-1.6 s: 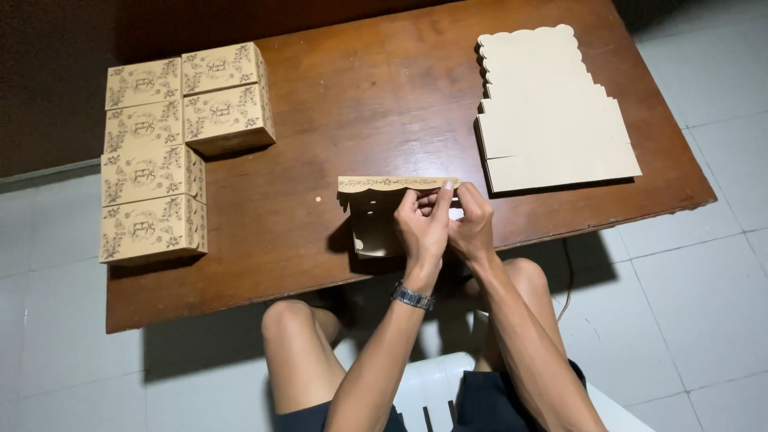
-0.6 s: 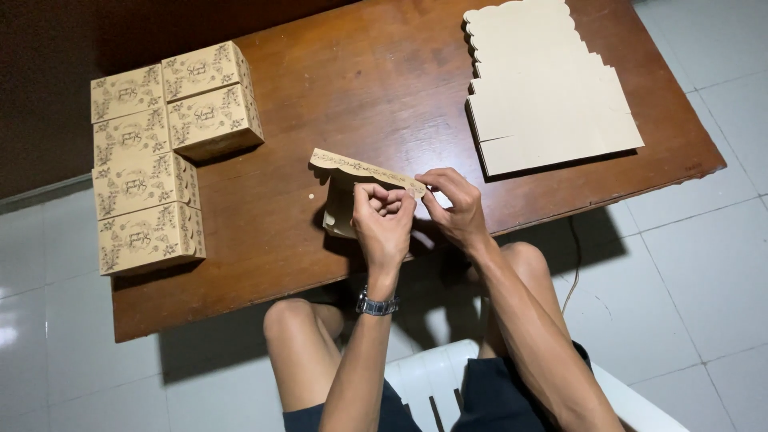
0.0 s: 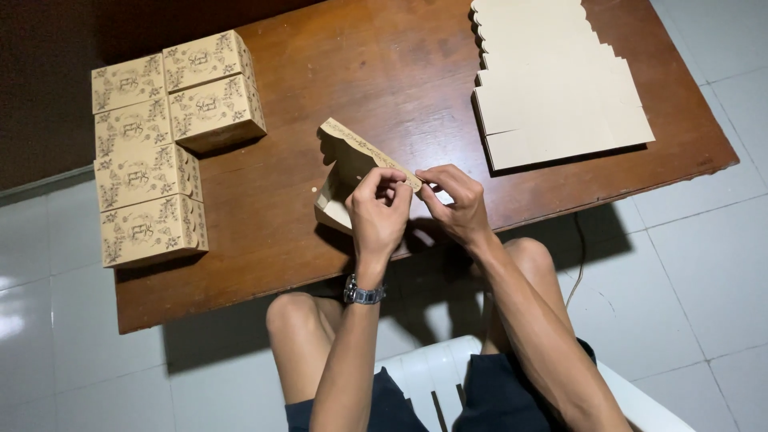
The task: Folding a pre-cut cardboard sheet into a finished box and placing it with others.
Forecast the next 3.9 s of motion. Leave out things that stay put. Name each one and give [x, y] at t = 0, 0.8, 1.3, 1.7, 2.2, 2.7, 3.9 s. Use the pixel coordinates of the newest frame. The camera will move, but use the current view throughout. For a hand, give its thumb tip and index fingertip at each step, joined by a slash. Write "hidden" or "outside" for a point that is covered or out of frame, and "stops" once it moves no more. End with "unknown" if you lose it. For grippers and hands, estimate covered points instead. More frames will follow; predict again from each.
left hand: [402, 187]/[405, 180] [398, 191]/[383, 198] [388, 198]/[387, 189] [394, 194]/[395, 187] [399, 197]/[399, 188] stops
right hand: [420, 181]/[416, 175] [416, 190]/[414, 181] [409, 193]/[408, 185] stops

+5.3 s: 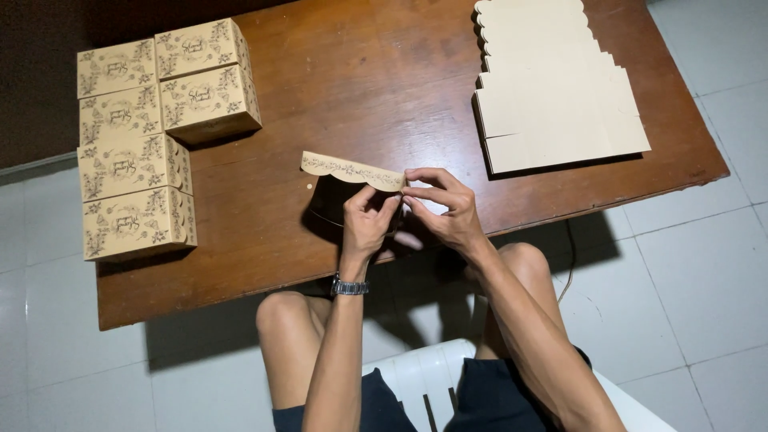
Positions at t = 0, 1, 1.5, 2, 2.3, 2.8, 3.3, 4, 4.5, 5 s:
floral printed cardboard box: [354, 196] [358, 194] [376, 200] [376, 206] [378, 204] [379, 205] [380, 200] [378, 199] [379, 197] [371, 200]
left hand: [397, 201]/[397, 185] [404, 203]/[407, 179] [330, 198]/[294, 161] [332, 217]/[334, 191] [344, 240]/[347, 212] [370, 251]/[351, 218] [367, 246]/[353, 215] [371, 239]/[353, 216] [369, 233]/[348, 202] [383, 229]/[385, 211]
right hand: [404, 197]/[401, 190] [404, 191]/[412, 173] [422, 172]/[420, 159] [431, 177]/[412, 159] [430, 199]/[422, 178] [430, 215]/[429, 194] [431, 213]/[432, 192] [427, 212]/[431, 199] [423, 210]/[430, 200] [390, 224]/[379, 205]

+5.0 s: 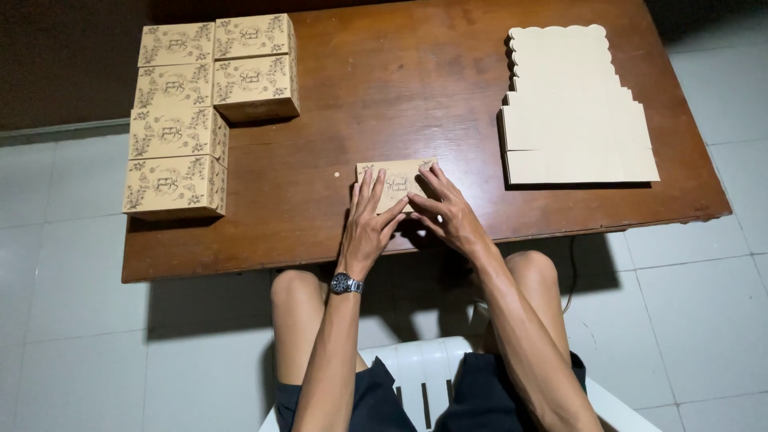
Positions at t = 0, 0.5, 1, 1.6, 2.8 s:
left hand: [405, 217]/[409, 201] [394, 217]/[400, 201] [376, 226]/[395, 202] [368, 192]/[354, 165] [357, 198]/[352, 188]
right hand: [412, 213]/[405, 194] [421, 217]/[408, 200] [435, 214]/[412, 200] [433, 188]/[439, 159] [424, 191]/[431, 178]

